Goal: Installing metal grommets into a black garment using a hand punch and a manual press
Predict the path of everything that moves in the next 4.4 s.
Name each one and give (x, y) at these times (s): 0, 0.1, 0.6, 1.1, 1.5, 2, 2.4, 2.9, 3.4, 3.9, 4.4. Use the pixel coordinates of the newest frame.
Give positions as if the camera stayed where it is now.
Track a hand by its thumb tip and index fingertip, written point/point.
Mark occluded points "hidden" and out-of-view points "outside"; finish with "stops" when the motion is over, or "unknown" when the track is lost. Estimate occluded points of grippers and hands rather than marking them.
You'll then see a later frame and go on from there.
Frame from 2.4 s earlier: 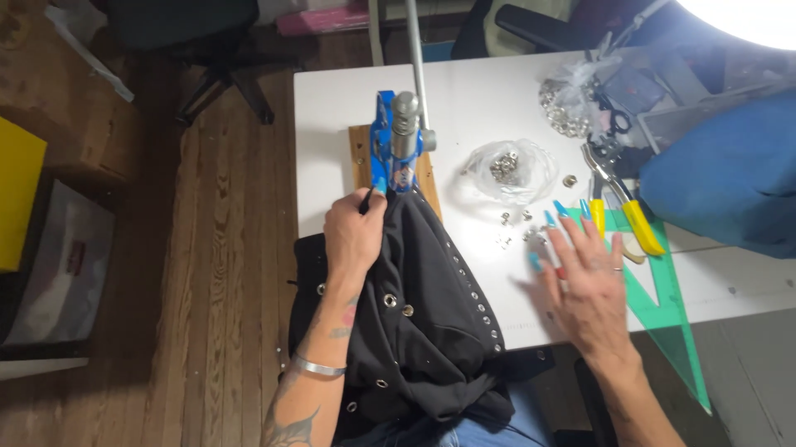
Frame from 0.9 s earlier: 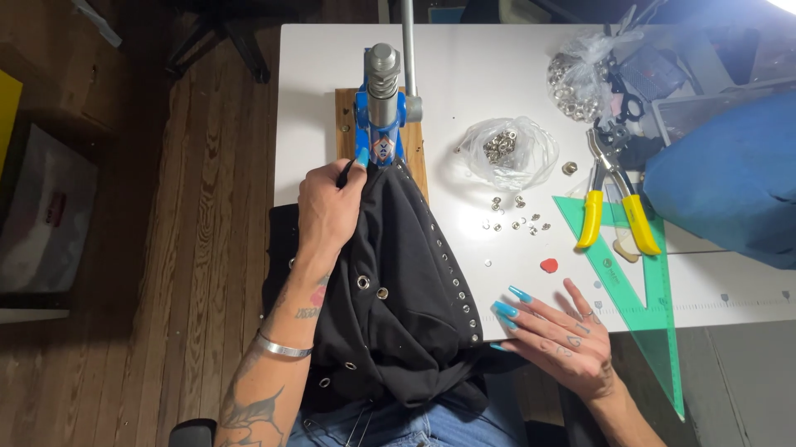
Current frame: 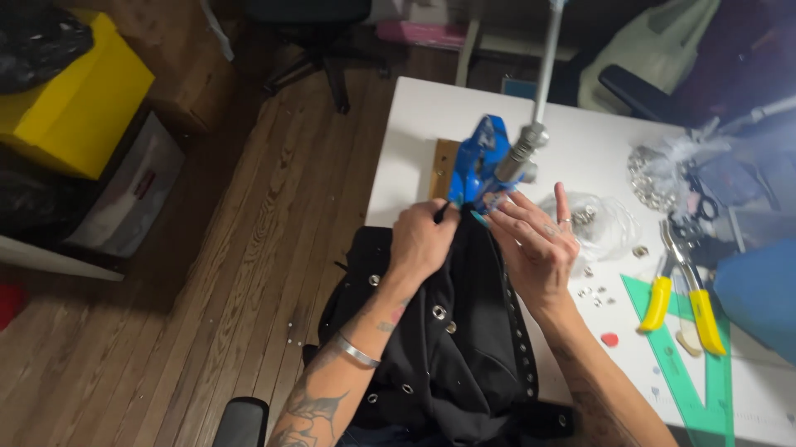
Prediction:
left hand: (456, 201)/(453, 212) (457, 204)/(455, 220) (451, 206)/(443, 233) (452, 206)/(441, 234) (453, 205)/(443, 232) (452, 206)/(444, 233) (453, 204)/(442, 231) (452, 204)/(444, 232) stops
right hand: (486, 218)/(490, 216) (485, 214)/(490, 214) (478, 216)/(479, 217) (476, 217)/(477, 207) (476, 215)/(476, 203) (478, 225)/(480, 201) (477, 233)/(480, 216) (480, 226)/(478, 208) (463, 210)/(472, 195) (464, 215)/(472, 198) (459, 216)/(471, 195)

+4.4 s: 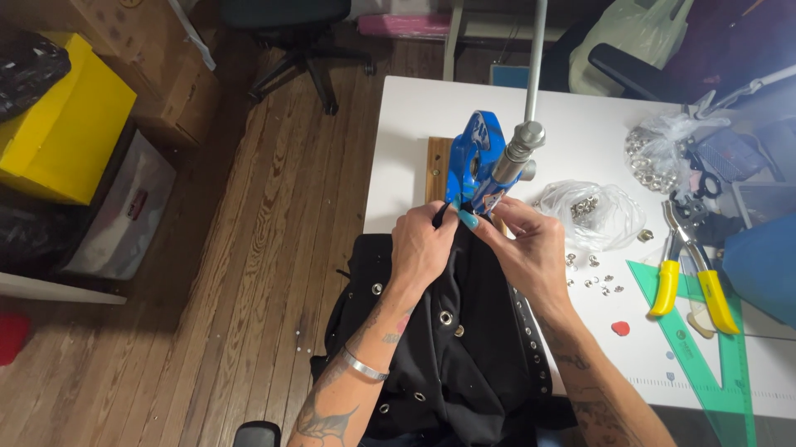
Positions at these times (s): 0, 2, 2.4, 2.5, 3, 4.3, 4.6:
black garment with grommets: (444, 338) (444, 331) (442, 334) (439, 330) (436, 336) (457, 381) (455, 378)
grommet press lever: (536, 56) hidden (583, 226) (587, 182) (531, 51) (543, 75) (543, 75)
left hand: (453, 206)/(448, 236) (452, 205)/(453, 221) (449, 212)/(445, 234) (448, 210)/(436, 238) (449, 203)/(443, 235) (457, 296)/(434, 320) (459, 297)/(444, 320)

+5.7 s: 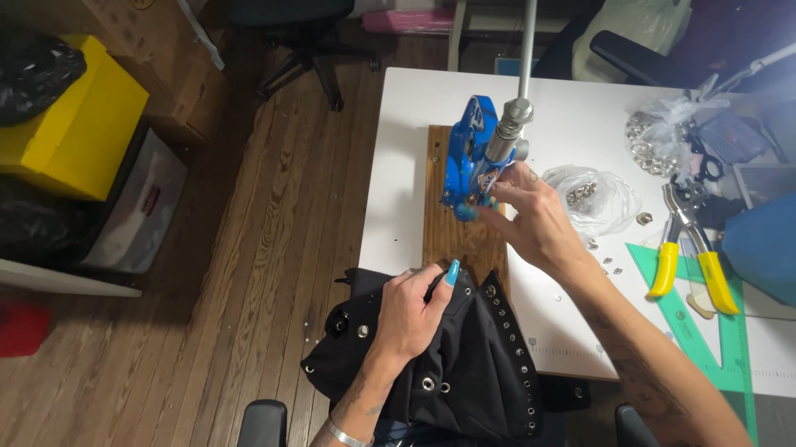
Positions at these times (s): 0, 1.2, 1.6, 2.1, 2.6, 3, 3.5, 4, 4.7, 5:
black garment with grommets: (429, 360) (450, 361) (468, 347) (450, 311) (451, 309) (450, 307) (445, 313) stops
left hand: (452, 278)/(439, 300) (456, 273)/(437, 294) (465, 237)/(464, 252) (462, 182)/(459, 207) (457, 185)/(453, 208) (456, 186)/(451, 210) (458, 189)/(451, 209) (457, 189)/(455, 206) (453, 190)/(451, 213) (453, 189)/(450, 213)
right hand: (473, 208)/(478, 199) (578, 374)/(572, 371) (492, 275)/(493, 270) (500, 214)/(501, 209) (493, 209)/(496, 206) (487, 217)/(491, 213) (487, 194)/(486, 191) (477, 196)/(480, 196) (468, 203)/(474, 196) (466, 203)/(473, 189)

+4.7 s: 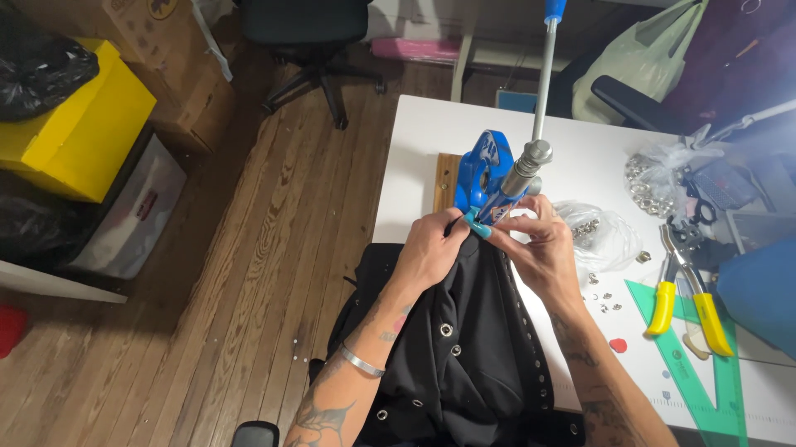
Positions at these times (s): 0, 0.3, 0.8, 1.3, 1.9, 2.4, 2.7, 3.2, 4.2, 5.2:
grommet press lever: (546, 75) (546, 75) (546, 75) (546, 75) (546, 75) (546, 75) (546, 75) (546, 75) (546, 75) (603, 177)
right hand: (481, 231)/(487, 226) (479, 232)/(486, 219) (480, 235)/(487, 221) (502, 245)/(508, 253) (490, 245)/(486, 233) (497, 243)/(495, 234) (494, 244)/(492, 235) (500, 246)/(499, 240) (619, 127)/(594, 119) (731, 144)/(701, 199)

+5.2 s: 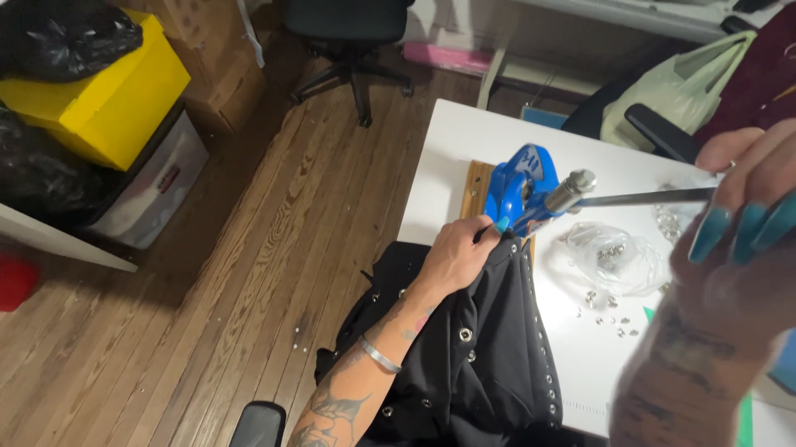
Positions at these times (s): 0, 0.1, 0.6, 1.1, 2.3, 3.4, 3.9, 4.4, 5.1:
black garment with grommets: (458, 348) (457, 346) (459, 330) (464, 339) (483, 390) outside outside outside outside
grommet press lever: (653, 196) (644, 204) (629, 220) (621, 94) (592, 141) stops
left hand: (496, 225)/(477, 247) (496, 225)/(478, 246) (498, 223)/(493, 236) (497, 231)/(489, 247) (521, 343)/(511, 317) outside outside outside (586, 390)/(606, 360)
right hand: outside/(761, 227) (774, 201)/(751, 248) (718, 288)/(696, 322) (687, 5)/(671, 5) (560, 332)/(558, 327) outside unknown

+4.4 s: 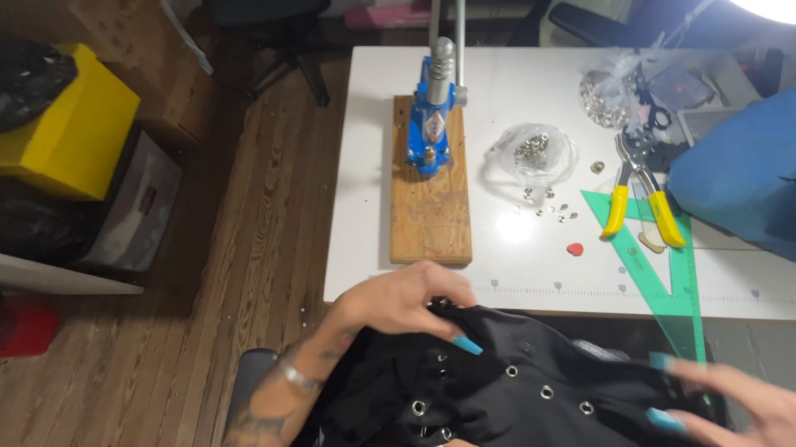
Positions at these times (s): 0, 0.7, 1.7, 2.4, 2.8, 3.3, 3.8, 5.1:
black garment with grommets: (498, 379) (534, 321) (511, 299) (489, 316) (483, 316) (476, 323) stops
red tailor's chalk: (575, 250) (575, 250) (572, 243) (550, 268) (523, 276) (512, 268) (513, 273) hidden
left hand: (462, 340)/(473, 327) (506, 262)/(518, 231) (503, 281)/(518, 267) (491, 284)/(510, 277) (489, 281)/(504, 277) stops
right hand: (664, 415)/(659, 372) (536, 264)/(559, 290) (567, 241)/(595, 241) (541, 266)/(551, 262) (529, 266)/(536, 263) (518, 267)/(538, 253) (518, 269)/(537, 257) (517, 261)/(535, 256)

